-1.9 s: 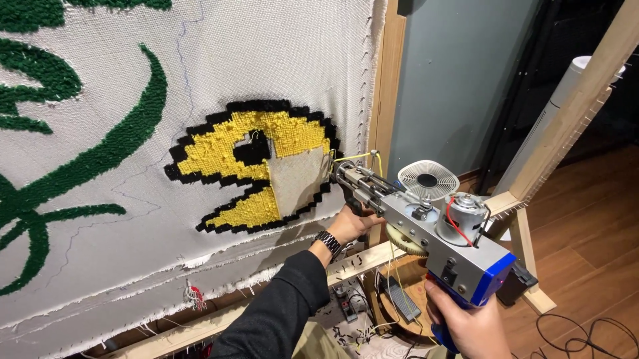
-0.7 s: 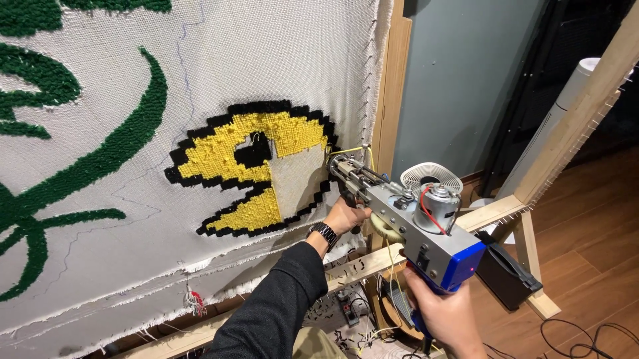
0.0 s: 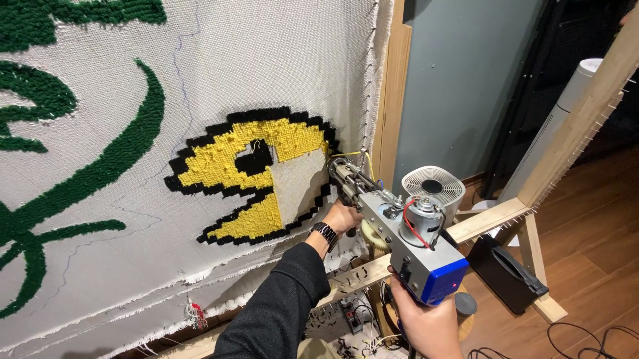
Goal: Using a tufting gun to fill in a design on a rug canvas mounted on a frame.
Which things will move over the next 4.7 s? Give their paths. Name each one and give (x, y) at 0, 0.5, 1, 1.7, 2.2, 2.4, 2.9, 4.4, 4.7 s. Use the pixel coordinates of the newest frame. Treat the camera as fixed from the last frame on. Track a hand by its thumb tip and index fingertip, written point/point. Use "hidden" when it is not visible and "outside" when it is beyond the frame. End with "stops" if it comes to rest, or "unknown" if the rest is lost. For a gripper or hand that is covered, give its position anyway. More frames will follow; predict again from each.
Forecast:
silver and blue tufting gun: (404, 231) (407, 230) (416, 232) (452, 251) (431, 252) (429, 248) (420, 238) (405, 228) (416, 226)
yellow yarn strand: (367, 162) (385, 159) (373, 162) (398, 165) (378, 178) (377, 175) (370, 170) (369, 157) (373, 157)
left hand: (363, 214)/(355, 227) (365, 209)/(360, 216) (373, 214)/(361, 206) (396, 225)/(387, 228) (385, 239)/(367, 237) (384, 236)/(368, 237) (377, 231)/(373, 233) (367, 208)/(364, 208) (374, 212)/(364, 210)
right hand: (391, 280)/(409, 257) (394, 277)/(410, 255) (408, 290)/(412, 290) (442, 305)/(451, 297) (428, 307)/(429, 303) (425, 303)/(430, 307) (415, 291)/(426, 277) (393, 276)/(410, 257) (403, 280)/(405, 278)

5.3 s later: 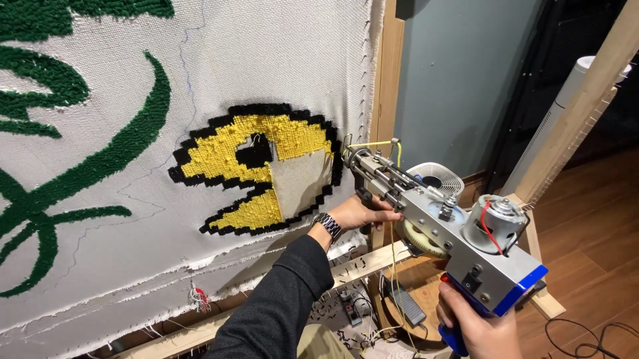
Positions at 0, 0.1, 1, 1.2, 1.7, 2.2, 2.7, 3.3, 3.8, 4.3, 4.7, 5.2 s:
silver and blue tufting gun: (449, 235) (448, 238) (420, 227) (410, 222) (403, 219) (408, 214) (436, 233) (468, 243) (445, 262) (409, 285) (333, 271) (288, 284)
yellow yarn strand: (399, 155) (397, 158) (372, 162) (366, 158) (367, 155) (382, 145) (390, 159) (419, 156) (376, 197) (346, 213) (437, 314) (486, 307)
left hand: (396, 218)/(395, 219) (395, 221)/(395, 222) (377, 221)/(371, 225) (371, 215)/(359, 215) (362, 213)/(361, 211) (364, 200)/(356, 205) (389, 216)/(381, 222) (412, 214)/(406, 218) (390, 248)/(387, 254) (347, 267)/(346, 275) (285, 276)/(283, 287) (261, 296)/(256, 301)
right hand: (441, 285)/(445, 272) (439, 288)/(443, 278) (413, 276)/(418, 288) (402, 271)/(407, 274) (391, 262)/(403, 245) (395, 259)/(409, 242) (427, 284)/(435, 283) (459, 296)/(467, 293) (462, 327)/(464, 307) (411, 323)/(401, 330) (466, 340)/(466, 347) (580, 268)/(579, 263)

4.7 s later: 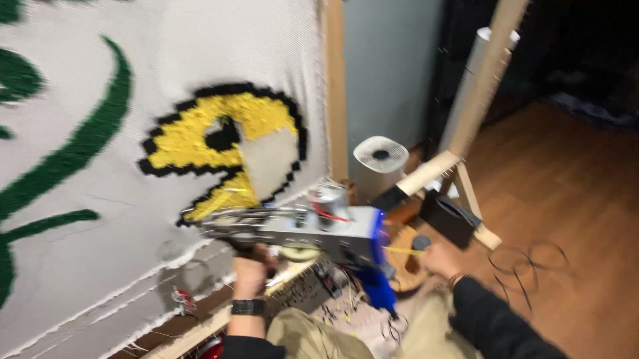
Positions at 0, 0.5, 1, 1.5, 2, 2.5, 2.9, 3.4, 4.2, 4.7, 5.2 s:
silver and blue tufting gun: (310, 231) (270, 253) (290, 254) (311, 257) (341, 246) (360, 224) (367, 216) (386, 196) (391, 173) stops
yellow yarn strand: (401, 250) (437, 228) (372, 262) (306, 296) (292, 290) (290, 196) (302, 183) (325, 158) (334, 130) stops
left hand: (266, 245)/(267, 254) (246, 270)/(243, 275) (252, 274)/(250, 280) (261, 276)/(260, 279) (284, 262)/(283, 262) (309, 245)/(310, 241) (314, 238)/(319, 234) (331, 209)/(335, 206) (341, 174)/(340, 177) stops
right hand: (427, 264)/(428, 269) (495, 179)/(494, 177) unknown

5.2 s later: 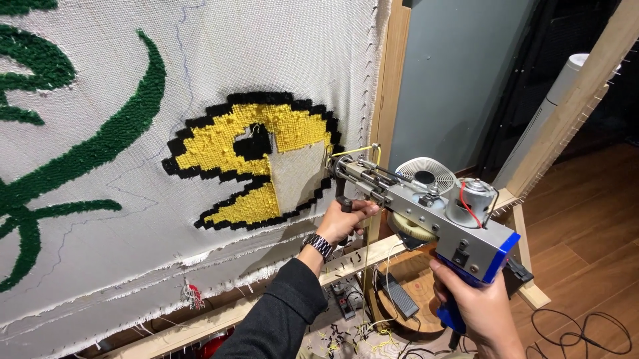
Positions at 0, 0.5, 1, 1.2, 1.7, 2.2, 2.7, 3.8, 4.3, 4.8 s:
silver and blue tufting gun: (434, 217) (433, 215) (409, 209) (399, 214) (396, 216) (396, 212) (420, 217) (434, 232) (422, 217) (398, 217)
yellow yarn strand: (378, 156) (377, 154) (365, 148) (360, 149) (360, 147) (371, 141) (369, 147) (378, 161) (372, 154) (360, 147)
left hand: (374, 211)/(376, 207) (374, 208)/(374, 203) (361, 199)/(360, 198) (350, 203)/(352, 193) (351, 194)/(352, 193) (354, 186)/(355, 188) (370, 206)/(370, 202) (382, 221)/(383, 218) (376, 213)/(375, 208) (358, 199)/(348, 199)
right hand: (431, 262)/(437, 260) (428, 259)/(435, 257) (400, 255)/(416, 236) (384, 257)/(399, 246) (377, 254)/(389, 245) (375, 251)/(385, 246) (408, 267)/(414, 267) (427, 282)/(432, 285) (416, 270)/(420, 277) (387, 262)/(398, 248)

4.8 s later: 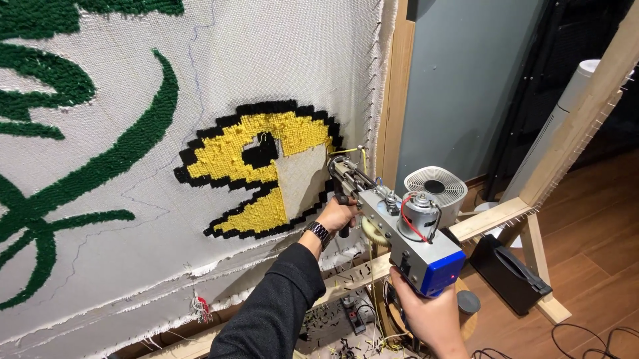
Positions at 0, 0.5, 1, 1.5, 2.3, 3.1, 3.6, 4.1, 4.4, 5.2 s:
silver and blue tufting gun: (403, 227) (406, 224) (415, 221) (458, 236) (461, 248) (467, 257) (474, 262) (466, 265) (469, 269) (472, 274)
yellow yarn strand: (364, 158) (371, 154) (373, 151) (400, 162) (402, 175) (414, 180) (417, 182) (410, 188) (413, 190) (416, 195)
left hand: (364, 209)/(354, 209) (364, 202)/(352, 204) (368, 203)/(357, 201) (395, 216)/(385, 218) (401, 239)/(391, 226) (330, 149)/(325, 155) (328, 148)/(323, 157) (334, 159)/(323, 158) (337, 171)/(321, 159) (333, 170)/(330, 169)
right hand: (392, 273)/(403, 258) (390, 267)/(402, 253) (404, 270)/(407, 279) (451, 292)/(455, 291) (454, 298)/(458, 299) (458, 305)/(468, 301) (462, 313)/(478, 308) (457, 315)/(466, 309) (460, 322)/(470, 318) (464, 329)/(473, 322)

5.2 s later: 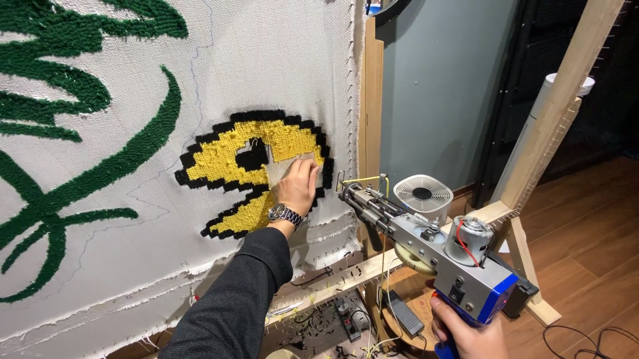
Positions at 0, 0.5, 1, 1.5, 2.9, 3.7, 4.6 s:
silver and blue tufting gun: (437, 251) (431, 250) (428, 257) (415, 262) (415, 261) (417, 240) (396, 224)
yellow yarn strand: (387, 185) (383, 185) (383, 194) (361, 198) (361, 194) (370, 178) (359, 165)
left hand: (317, 168)/(316, 168) (325, 180)/(319, 171) (322, 181)/(321, 181) (351, 266)/(340, 237) (363, 241)/(350, 246) (367, 222)/(360, 222) (356, 216)/(349, 210)
right hand: (431, 300)/(439, 294) (424, 298)/(431, 294) (425, 304)/(433, 305) (414, 314)/(419, 309) (408, 305)/(419, 301) (409, 280)/(420, 282) (386, 259)/(404, 257)

